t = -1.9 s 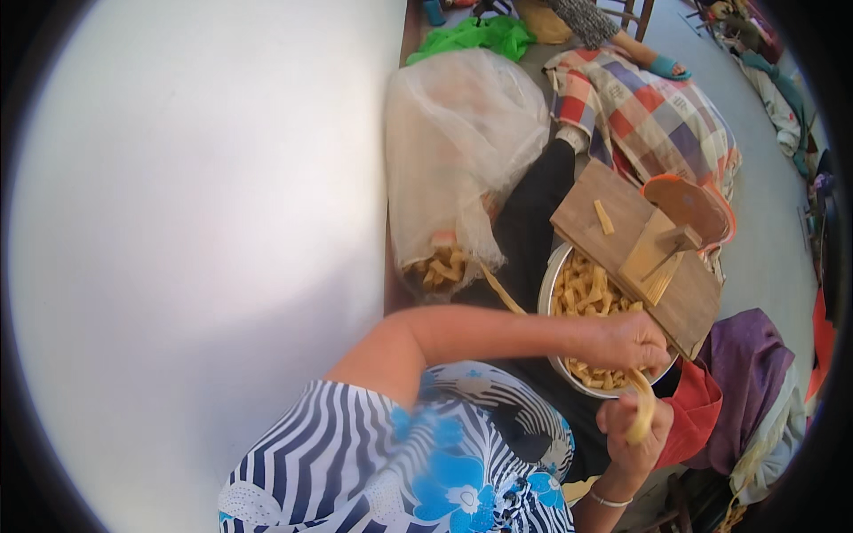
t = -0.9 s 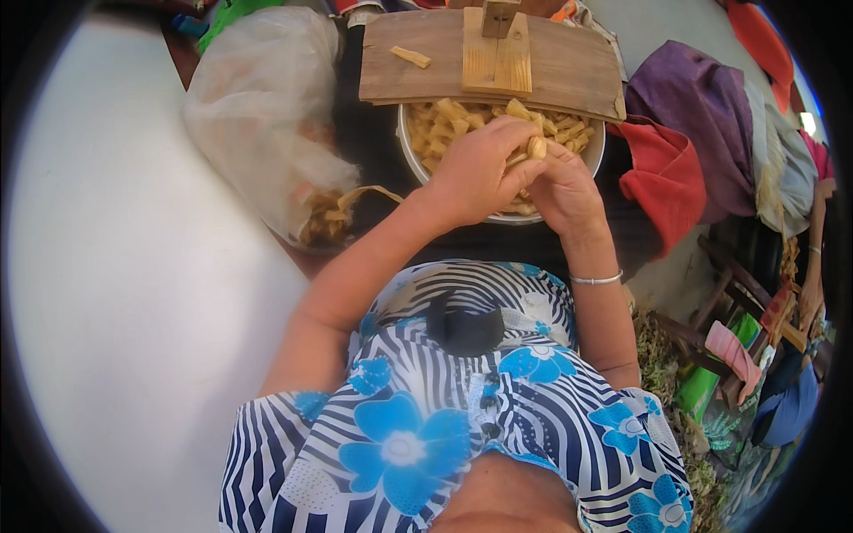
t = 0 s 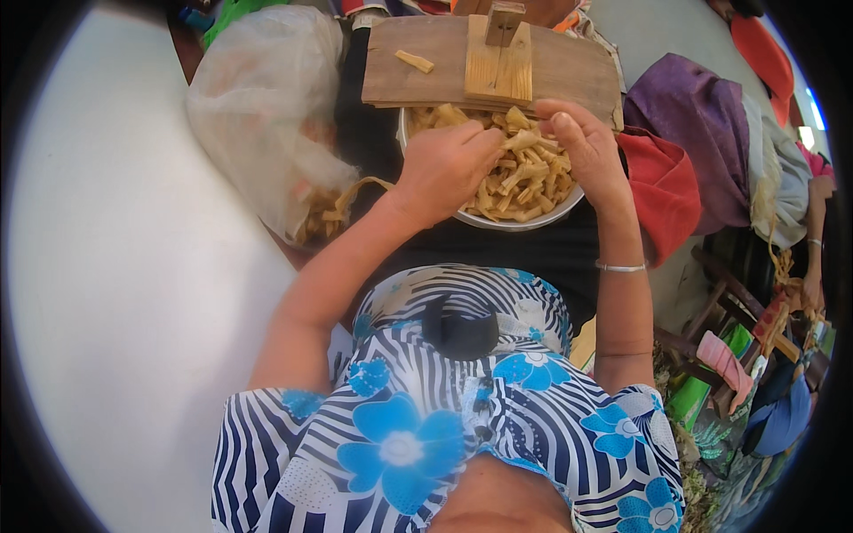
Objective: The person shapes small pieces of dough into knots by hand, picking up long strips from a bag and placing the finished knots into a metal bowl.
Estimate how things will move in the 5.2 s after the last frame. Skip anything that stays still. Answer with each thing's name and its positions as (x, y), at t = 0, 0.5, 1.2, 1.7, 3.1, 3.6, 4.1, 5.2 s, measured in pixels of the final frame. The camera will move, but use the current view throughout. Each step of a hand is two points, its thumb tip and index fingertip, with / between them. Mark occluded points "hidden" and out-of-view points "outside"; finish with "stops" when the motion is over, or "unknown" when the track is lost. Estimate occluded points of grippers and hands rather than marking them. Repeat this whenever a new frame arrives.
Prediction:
long pale yellow dough strip: (517, 140) (497, 74) (516, 166) (557, 140) (373, 182) (493, 76) (499, 94) (596, 132)
left hand: (493, 154)/(494, 145) (479, 71)/(480, 71) (508, 152)/(500, 165) (561, 165)/(572, 162) (482, 162)/(473, 156) (476, 74)/(477, 83) (491, 87)/(481, 91) (588, 148)/(598, 148)
right hand: (553, 115)/(541, 105) (531, 77)/(525, 74) (525, 132)/(535, 142) (547, 139)/(546, 114) (554, 127)/(561, 104) (530, 76)/(525, 78) (531, 80)/(538, 75) (591, 118)/(595, 96)

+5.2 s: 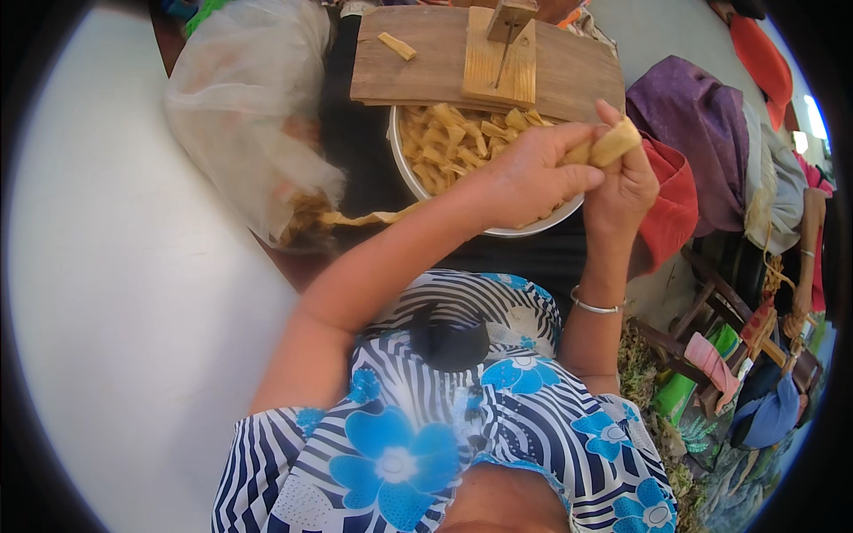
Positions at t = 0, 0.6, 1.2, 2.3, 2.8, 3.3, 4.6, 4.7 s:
long pale yellow dough strip: (606, 147) (541, 168) (516, 173) (472, 60) (522, 192) (403, 229) (514, 162) (502, 160)
left hand: (599, 165)/(607, 164) (532, 178)/(541, 155) (490, 180)/(487, 198) (458, 55)/(452, 55) (506, 186)/(488, 189) (645, 231)/(660, 209) (495, 176)/(499, 198) (484, 180)/(480, 187)
right hand: (601, 130)/(607, 107) (538, 164)/(520, 149) (560, 148)/(559, 144) (534, 76)/(535, 74) (538, 165)/(542, 174) (664, 186)/(674, 152) (543, 137)/(540, 125) (545, 134)/(539, 120)

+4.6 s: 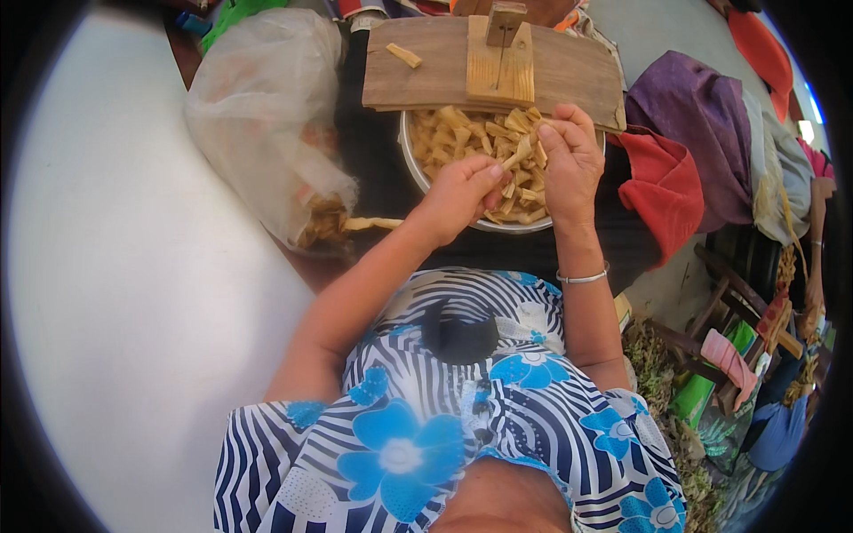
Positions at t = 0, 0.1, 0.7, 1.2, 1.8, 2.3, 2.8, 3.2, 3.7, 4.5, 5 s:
long pale yellow dough strip: (516, 156) (504, 154) (492, 78) (483, 86) (567, 253) (542, 226) (528, 219) (517, 241) (534, 218) (422, 185) (410, 209)
left hand: (498, 171)/(503, 191) (487, 174)/(484, 181) (475, 74)/(476, 79) (469, 83)/(460, 81) (603, 185)/(609, 157) (621, 139)/(627, 136) (521, 151)/(520, 144) (518, 163)/(526, 143) (512, 154)/(516, 173) (479, 67)/(482, 72) (489, 89)/(487, 94)
right hand: (541, 131)/(538, 120) (543, 128)/(537, 115) (529, 70)/(524, 76) (542, 85)/(544, 80) (524, 241)/(516, 226) (628, 124)/(616, 109) (542, 141)/(536, 138) (531, 148)/(508, 144) (551, 126)/(547, 123) (534, 74)/(530, 71) (534, 86)/(536, 79)

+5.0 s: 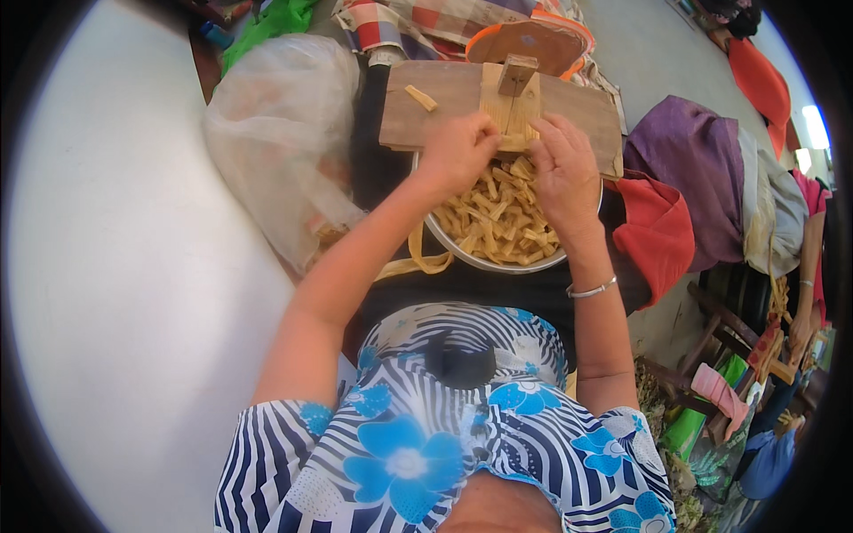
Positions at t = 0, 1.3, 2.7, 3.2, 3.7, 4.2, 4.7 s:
long pale yellow dough strip: (417, 247) (407, 244) (520, 192) (502, 122) (520, 170) (549, 183) (520, 238)
small yellow dough knot: (533, 135) (577, 166) stops
left hand: (498, 138)/(496, 142) (513, 221)/(526, 202) (513, 198)/(505, 198) (487, 110)/(484, 114) (519, 189)/(511, 191) (550, 204)/(560, 196) (510, 252)/(516, 244)
right hand: (539, 138)/(542, 131) (528, 212)/(512, 220) (533, 183)/(527, 175) (533, 119)/(532, 120) (529, 167)/(531, 173) (544, 183)/(541, 158) (529, 238)/(525, 223)

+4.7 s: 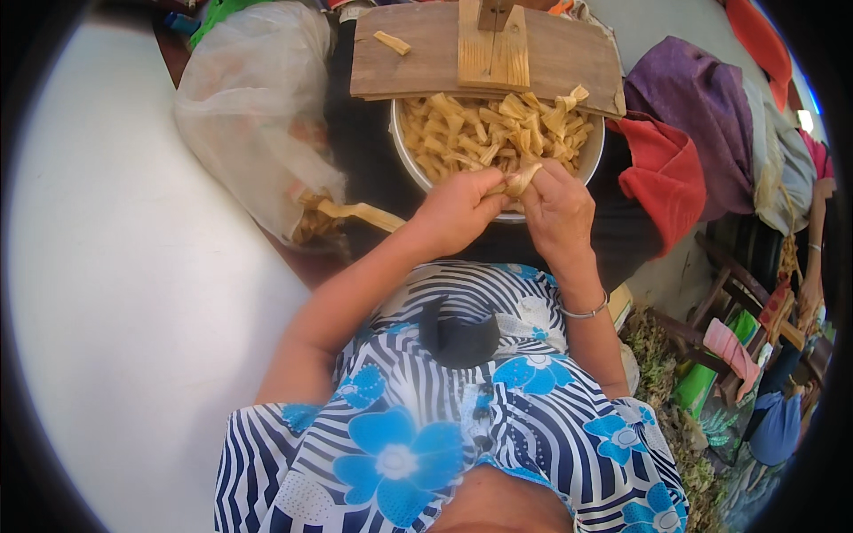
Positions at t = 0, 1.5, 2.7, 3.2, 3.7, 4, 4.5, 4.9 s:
long pale yellow dough strip: (517, 184) (507, 116) (492, 154) (368, 194) (557, 133) (532, 132) (520, 154) (522, 152)
left hand: (507, 200)/(513, 191) (491, 110)/(486, 110) (499, 167)/(501, 160) (517, 214)/(519, 220) (537, 147)/(552, 150) (524, 153)/(529, 145) (517, 163)/(525, 137) (508, 154)/(509, 169)
right hand: (526, 183)/(521, 167) (541, 107)/(533, 105) (525, 173)/(521, 167) (503, 169)/(518, 170) (541, 132)/(536, 105) (536, 130)/(537, 115) (520, 146)/(504, 145) (550, 124)/(543, 116)

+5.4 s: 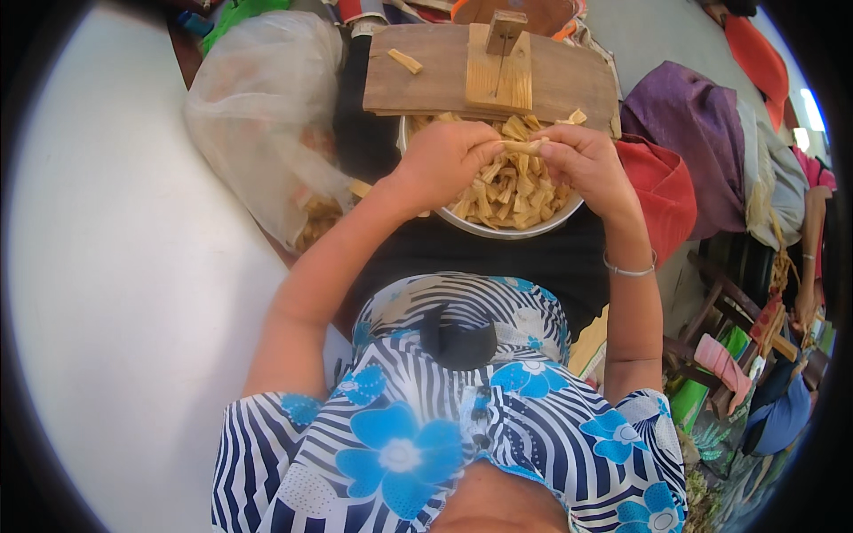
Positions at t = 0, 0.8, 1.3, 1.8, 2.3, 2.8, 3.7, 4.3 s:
long pale yellow dough strip: (516, 147) (491, 98) (489, 221) (527, 164) (522, 182) (516, 168) (454, 172) (486, 195)
left hand: (495, 149)/(491, 146) (485, 97)/(480, 100) (505, 150)/(498, 163) (523, 187)/(519, 196) (517, 196)/(522, 172) (508, 175)/(505, 188) (456, 164)/(467, 182) (488, 217)/(489, 214)
right hand: (543, 141)/(536, 143) (542, 103)/(545, 96) (490, 217)/(480, 218) (531, 167)/(524, 146) (522, 179)/(501, 173) (534, 164)/(536, 154) (516, 209)/(512, 177) (492, 216)/(489, 195)

